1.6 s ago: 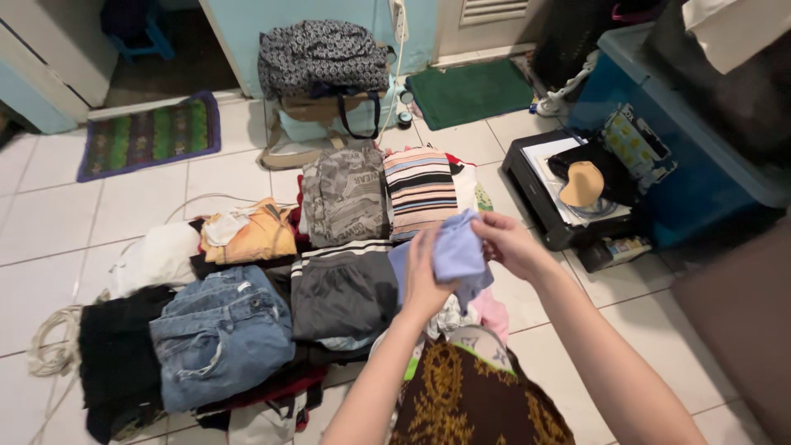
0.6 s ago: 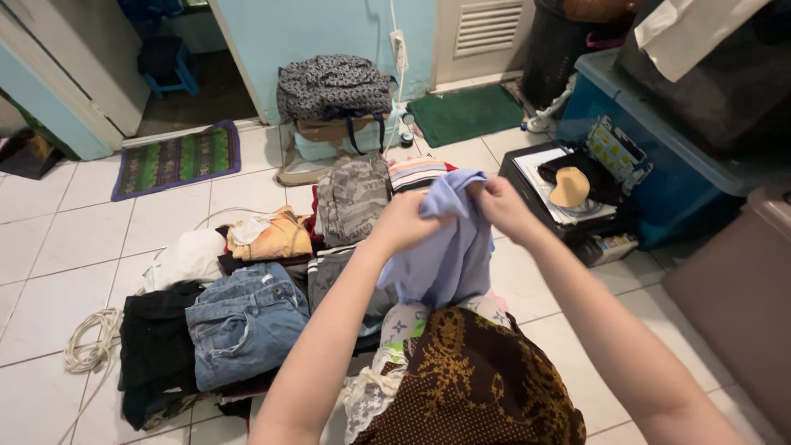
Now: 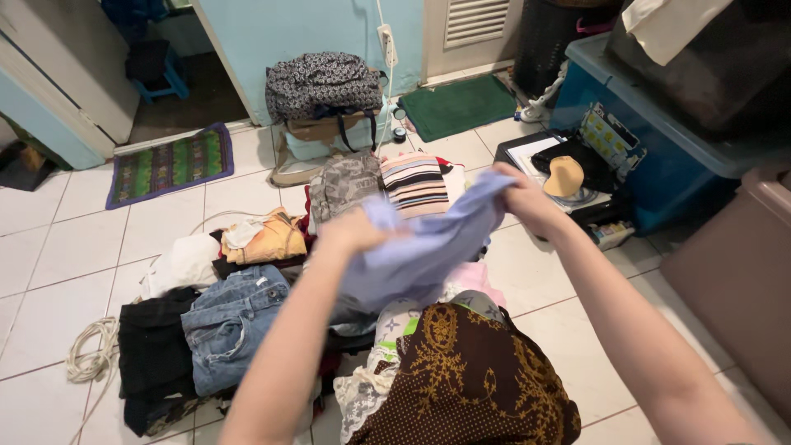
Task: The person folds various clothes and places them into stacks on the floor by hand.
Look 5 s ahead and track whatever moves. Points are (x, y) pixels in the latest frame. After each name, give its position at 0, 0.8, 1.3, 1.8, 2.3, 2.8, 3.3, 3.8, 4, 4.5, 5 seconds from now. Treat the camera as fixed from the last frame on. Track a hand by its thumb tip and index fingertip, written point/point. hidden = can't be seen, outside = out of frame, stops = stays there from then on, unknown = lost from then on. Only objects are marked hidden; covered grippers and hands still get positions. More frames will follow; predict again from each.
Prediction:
lavender shirt: (426, 245) (429, 225) (430, 240) (426, 271) (415, 235) (409, 222) (417, 157) (407, 156) (408, 167) stops
white garment with grey leaf print: (438, 295) (438, 295) (438, 295) (438, 295) (438, 295) (438, 295) (438, 295) (438, 295) (430, 290) (447, 261) (433, 235)
left hand: (407, 231)/(376, 206) (387, 202)/(394, 190) (340, 208)/(373, 221) (377, 279)/(363, 228) (364, 209)/(355, 229) (416, 237)/(421, 212) (399, 170)/(414, 156) (395, 231)/(407, 208) (401, 231)/(405, 208) (436, 273)/(422, 243) (401, 230)/(397, 227)
right hand: (496, 189)/(481, 184) (500, 220)/(502, 200) (510, 210)/(489, 217) (472, 238)/(473, 221) (460, 196)/(474, 200) (428, 224)/(427, 213) (445, 170)/(434, 155) (439, 232)/(436, 210) (435, 291)/(437, 269) (453, 248)/(446, 249) (452, 235)/(454, 213)

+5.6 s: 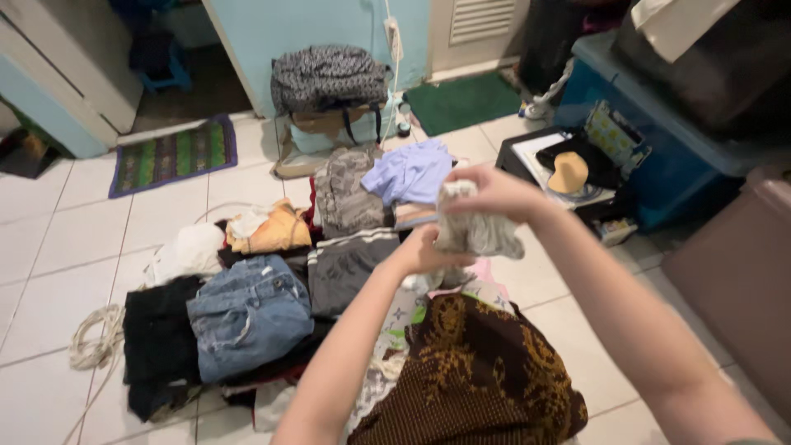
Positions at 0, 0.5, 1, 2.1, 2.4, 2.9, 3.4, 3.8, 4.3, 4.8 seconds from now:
white garment with grey leaf print: (473, 227) (414, 230) (415, 219) (418, 240) (434, 225) (403, 199) (412, 190) (428, 266) (429, 205) (428, 160)
left hand: (467, 258)/(456, 235) (381, 147)/(386, 171) (305, 163)/(322, 169) (326, 195)/(335, 179) (446, 226)/(437, 181) (342, 120)/(352, 110) (323, 144)/(357, 146) (407, 239)/(407, 240) (407, 198)/(402, 184) (420, 176)/(401, 154)
right hand: (450, 207)/(444, 195) (465, 242)/(462, 234) (507, 199)/(505, 201) (500, 187)/(493, 181) (455, 174)/(444, 176) (467, 222)/(474, 209) (484, 183)/(476, 172) (471, 230)/(465, 215) (468, 191)/(465, 184) (454, 154)/(468, 134)

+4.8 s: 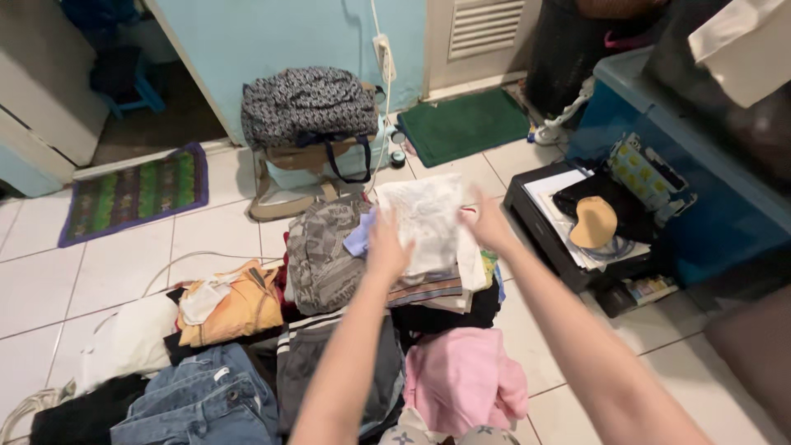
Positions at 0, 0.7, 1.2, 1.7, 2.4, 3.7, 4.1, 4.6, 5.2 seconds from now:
pink sweatshirt: (463, 377) (475, 375) (503, 291) (551, 345) (550, 381) stops
cream garment: hidden hidden hidden hidden outside outside outside outside (447, 401)
left hand: (414, 242)/(389, 214) (445, 345)/(423, 289) (487, 352)/(447, 276) (464, 330)/(450, 285) (466, 332)/(454, 285) outside outside (381, 442)/(389, 400) (309, 302)/(322, 292)
right hand: (457, 214)/(474, 187) (457, 404)/(465, 396) (566, 257)/(544, 243) (603, 303)/(611, 308) (461, 439)/(438, 424) outside outside (582, 396)/(589, 339) (568, 407)/(588, 356)

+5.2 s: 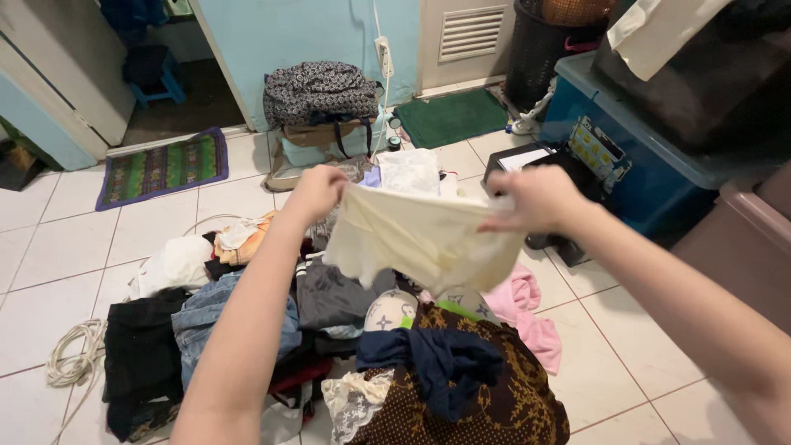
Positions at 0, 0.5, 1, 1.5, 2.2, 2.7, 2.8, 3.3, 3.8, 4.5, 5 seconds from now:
pink sweatshirt: (520, 309) (520, 309) (520, 309) (520, 309) (520, 309) (520, 309) (520, 309) (520, 309) (520, 309) (520, 309) (488, 281)
cream garment: (423, 237) (506, 244) (462, 237) (442, 207) (411, 206) (444, 168) (446, 178) (427, 177) (422, 116) (405, 164) (400, 172)
left hand: (336, 187)/(344, 184) (472, 262)/(454, 219) (394, 233)/(403, 227) (357, 204)/(375, 188) (346, 153)/(347, 150) (430, 89)/(438, 50) (455, 99)/(455, 54) (430, 181)/(413, 159) (382, 107)/(392, 98) (410, 196)/(400, 172) (412, 235)/(410, 197)
right hand: (486, 215)/(500, 196) (455, 171)/(466, 179) (527, 220)/(514, 197) (525, 160)/(522, 166) (514, 179)/(506, 175) (509, 90)/(500, 76) (481, 86)/(473, 77) (457, 166)/(447, 153) (469, 86)/(459, 69) (447, 185)/(456, 182) (486, 300)/(482, 297)

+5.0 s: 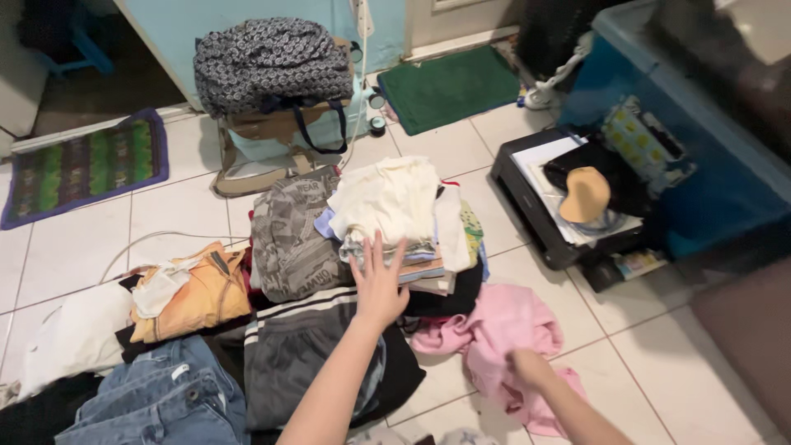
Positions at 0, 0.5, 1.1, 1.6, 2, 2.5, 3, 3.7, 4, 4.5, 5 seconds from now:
pink sweatshirt: (509, 344) (524, 369) (495, 366) (540, 416) (501, 387) (475, 374) outside (426, 351) (443, 403) (512, 403) (481, 310)
left hand: (406, 293)/(403, 241) (479, 403)/(473, 316) (483, 291)/(469, 265) (439, 403)/(429, 331) (318, 265)/(354, 238) (291, 261)/(297, 226) (446, 344)/(503, 265) (385, 173)/(406, 144) (381, 160)/(369, 174) (437, 388)/(409, 300) (249, 303)/(266, 294)
right hand: (505, 362)/(500, 355) (591, 316)/(570, 296) (604, 346)/(617, 243) (684, 360)/(640, 332) (699, 259)/(665, 244) (711, 252)/(704, 227) outside (522, 275)/(527, 187) (506, 264)/(515, 142) unknown

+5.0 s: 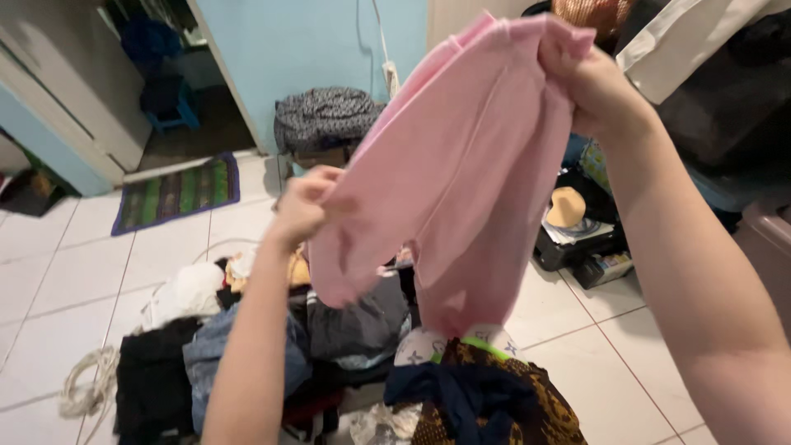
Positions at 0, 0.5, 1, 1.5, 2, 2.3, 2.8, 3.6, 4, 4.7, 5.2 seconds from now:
pink sweatshirt: (463, 179) (431, 214) (435, 228) (429, 299) (410, 325) (435, 290) (462, 229) (441, 301) (477, 234) (448, 86) (427, 210)
left hand: (346, 206)/(356, 202) (294, 234)/(306, 226) (403, 185)/(408, 173) (434, 302)/(434, 274) (367, 302)/(337, 294) (406, 257)/(383, 230) (419, 208)/(404, 170) (414, 280)/(417, 274) (426, 262)/(394, 207) (380, 164)/(374, 166) (409, 235)/(380, 223)
right hand: (548, 50)/(535, 55) (502, 115)/(483, 118) (544, 160)/(505, 154) (422, 217)/(419, 213) (424, 313)/(422, 307) (458, 257)/(449, 258) (503, 208)/(501, 180) (451, 333)/(444, 280) (470, 204)/(459, 192) (453, 78)/(447, 58) (432, 251)/(415, 229)

